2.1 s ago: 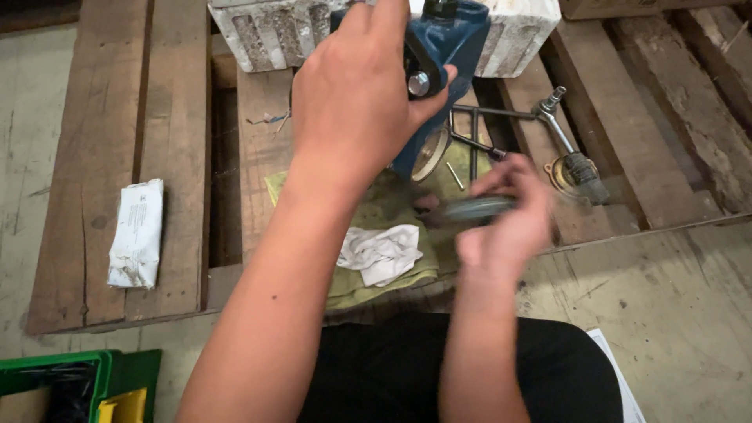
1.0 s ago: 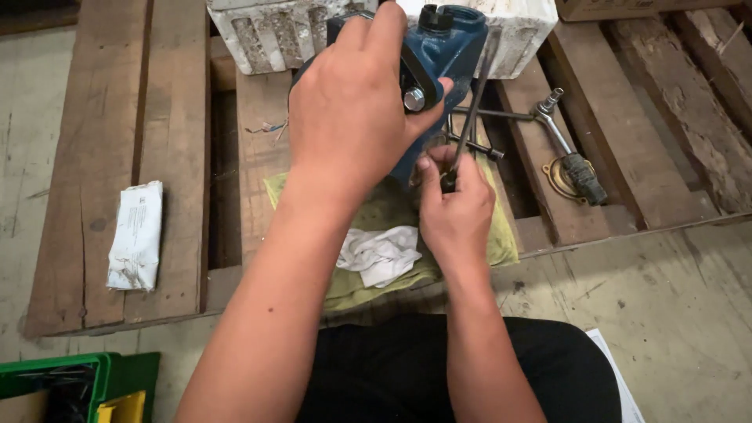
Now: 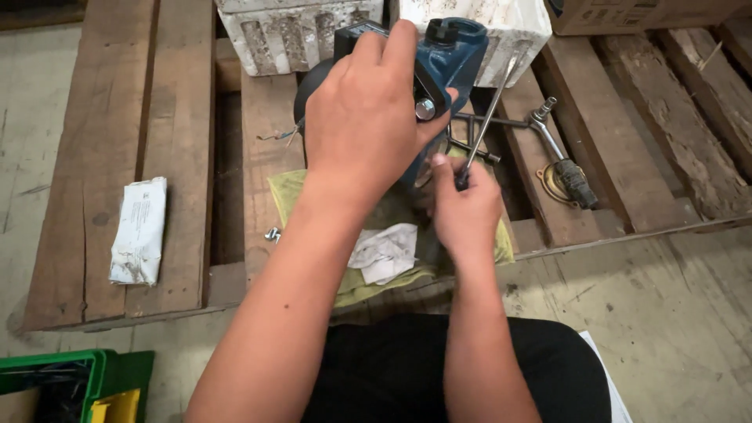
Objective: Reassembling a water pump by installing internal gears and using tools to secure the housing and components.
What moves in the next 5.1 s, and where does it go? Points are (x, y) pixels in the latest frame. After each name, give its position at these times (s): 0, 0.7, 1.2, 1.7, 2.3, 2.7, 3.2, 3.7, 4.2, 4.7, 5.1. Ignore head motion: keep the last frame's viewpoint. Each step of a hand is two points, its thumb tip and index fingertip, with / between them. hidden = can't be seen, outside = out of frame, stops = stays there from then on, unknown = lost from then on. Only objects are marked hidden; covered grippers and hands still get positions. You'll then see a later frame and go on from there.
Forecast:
blue water pump: (421, 118) (419, 121) (418, 121) (422, 111) (432, 93) stops
dark-handled screwdriver: (463, 177) (458, 179) (453, 182) (536, 194) (571, 195) (542, 184) (547, 179) (557, 169) (545, 177) (532, 189) (518, 187)
left hand: (448, 97)/(403, 55) (442, 113)/(398, 72) (445, 112)/(399, 79) (446, 102)/(400, 57) (449, 69)/(410, 21) (450, 70)/(413, 16) (451, 65)/(417, 6) (452, 65)/(412, 22) (453, 63)/(421, 4) (453, 58)/(421, 15) (454, 60)/(422, 18)
right hand: (438, 159)/(437, 181) (430, 171)/(438, 179) (432, 167)/(436, 185) (539, 170)/(520, 174) (609, 180)/(556, 187) (553, 174)/(540, 140) (573, 167)/(556, 139) (540, 168)/(522, 165) (537, 164)/(503, 160) (514, 178)/(507, 170) (497, 176)/(494, 170)

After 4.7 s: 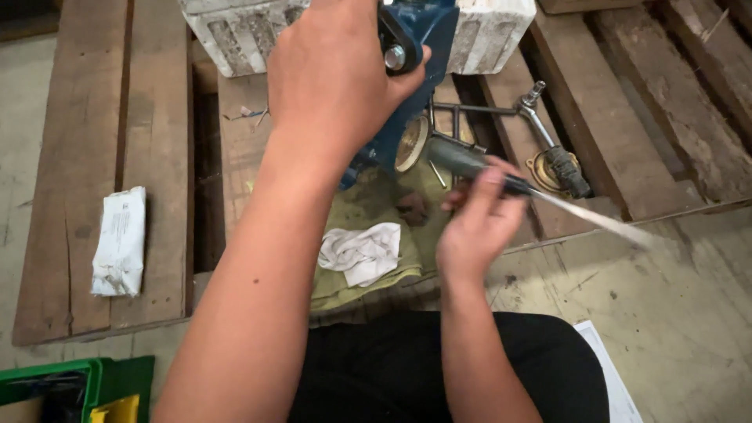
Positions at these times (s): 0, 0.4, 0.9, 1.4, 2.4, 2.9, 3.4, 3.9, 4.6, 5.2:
blue water pump: (402, 85) (403, 88) (403, 88) (401, 90) (403, 90) (403, 92) (401, 94) (387, 95) (301, 131) (315, 153)
dark-handled screwdriver: (515, 184) (500, 182) (444, 165) (431, 166) (434, 165) (438, 158) (437, 158) (439, 170) (383, 160) (406, 157)
left hand: (418, 51)/(378, 7) (420, 52)/(380, 10) (419, 56)/(379, 19) (422, 60)/(383, 7) (430, 57)/(386, 8) (419, 57)/outside (418, 61)/(383, 3) (434, 97)/(364, 44) (288, 193)/(207, 127) (275, 181)/(196, 117)
right hand: (495, 174)/(489, 165) (477, 172)/(475, 165) (414, 149)/(428, 127) (418, 146)/(418, 146) (418, 148)/(421, 145) (416, 138)/(420, 169) (411, 149)/(426, 163) (415, 151)/(405, 173) (358, 163)/(365, 110) (370, 157)/(380, 177)

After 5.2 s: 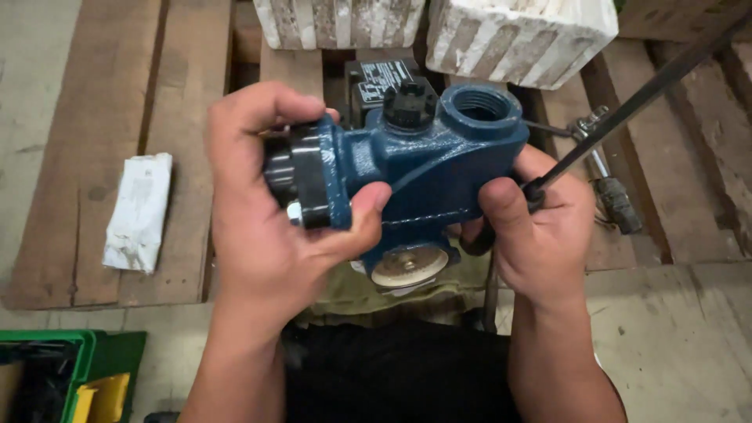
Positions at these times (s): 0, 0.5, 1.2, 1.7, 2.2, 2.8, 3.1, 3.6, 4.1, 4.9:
blue water pump: (402, 162) (415, 118) (413, 120) (415, 126) stops
dark-handled screwdriver: (535, 190) (537, 176) (562, 192) (541, 178) (523, 180) (527, 189) stops
left hand: (374, 193)/(304, 107) (395, 158)/(361, 104) (412, 183)/(315, 92) (344, 210)/(297, 101) (282, 225)/(261, 199) (331, 209)/(315, 161) (326, 201)/(315, 162) (329, 182)/(333, 148) (353, 194)/(303, 134) (275, 253)/(283, 226)
right hand: (498, 185)/(470, 199) (480, 158)/(466, 151) (543, 182)/(542, 150) (517, 175)/(531, 152) (508, 176)/(521, 162) (537, 169)/(534, 154) (527, 175)/(526, 158) (477, 195)/(484, 167) (474, 196)/(481, 170) (467, 229)/(469, 237)

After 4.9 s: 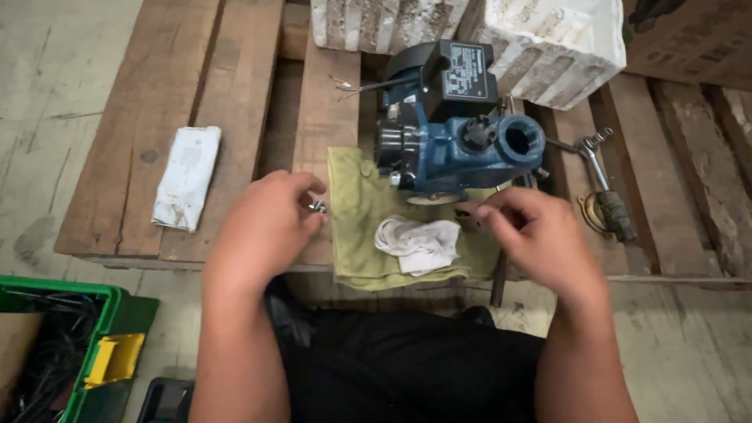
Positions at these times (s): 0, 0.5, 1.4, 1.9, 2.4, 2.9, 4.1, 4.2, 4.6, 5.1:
blue water pump: (456, 123) (447, 139) (454, 149) stops
small piece of sandpaper: (469, 214) (500, 207) (571, 192) (545, 203) (537, 240) (535, 225) (493, 191) (516, 191) (513, 244) (514, 252)
left hand: (316, 217)/(323, 195) (438, 205)/(422, 148) (449, 226)/(428, 184) (450, 227)/(431, 181) (447, 226)/(428, 181) (446, 227)/(427, 182) (451, 225)/(432, 184) (450, 226)/(433, 180) (505, 239)/(505, 235) (519, 273)/(525, 225)
right hand: (485, 213)/(485, 222) (513, 213)/(526, 149) (593, 200)/(621, 198) (555, 198)/(578, 191) (596, 249)/(559, 240) (567, 238)/(550, 222) (515, 210)/(525, 183) (548, 195)/(567, 170) (536, 251)/(547, 223) (541, 261)/(544, 227)

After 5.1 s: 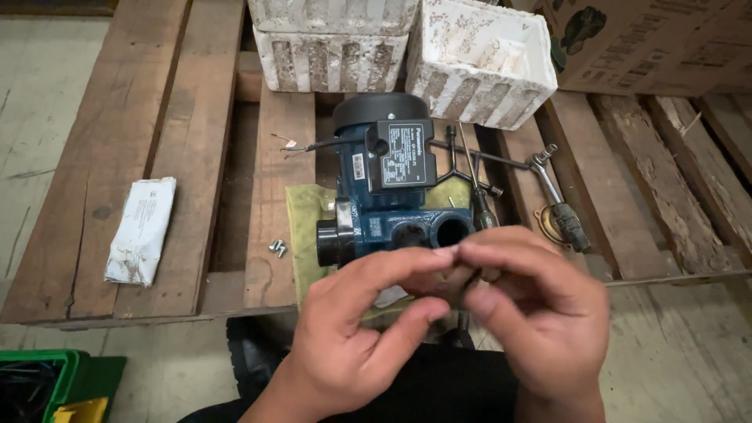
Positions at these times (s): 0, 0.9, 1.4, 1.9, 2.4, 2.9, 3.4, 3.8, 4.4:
small piece of sandpaper: (452, 278) (427, 283) (445, 291) (447, 292) (497, 228) (446, 213) (428, 217) (439, 230) (429, 230)
left hand: (441, 304)/(438, 258) (429, 289)/(424, 266) (434, 296)/(430, 290) (447, 299)/(431, 288) (385, 230)/(378, 205) (398, 216)/(402, 199) (386, 215)/(394, 196) stops
right hand: (470, 287)/(470, 253) (453, 320)/(451, 276) (464, 290)/(450, 245) (447, 300)/(440, 273) (517, 227)/(506, 221) (461, 221)/(448, 211) (439, 221)/(426, 214) (441, 244)/(437, 239) (446, 227)/(429, 214)

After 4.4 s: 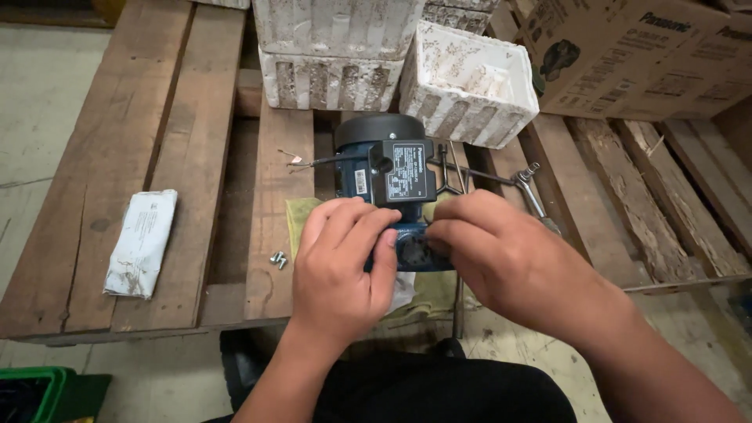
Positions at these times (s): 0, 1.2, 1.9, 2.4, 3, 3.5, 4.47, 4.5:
small piece of sandpaper: (431, 244) (418, 273) (418, 274) (415, 272) (405, 281) (389, 277) (402, 277) (395, 277)
left hand: (391, 231)/(397, 218) (387, 233)/(395, 222) (389, 236)/(397, 222) (389, 235)/(397, 223) (376, 232)/(395, 222) stops
right hand: (447, 242)/(431, 230) (422, 288)/(414, 286) (420, 284)/(417, 280) (421, 282)/(412, 279) (422, 300)/(403, 288) (412, 302)/(386, 286) (416, 290)/(400, 282) (413, 293)/(396, 283)

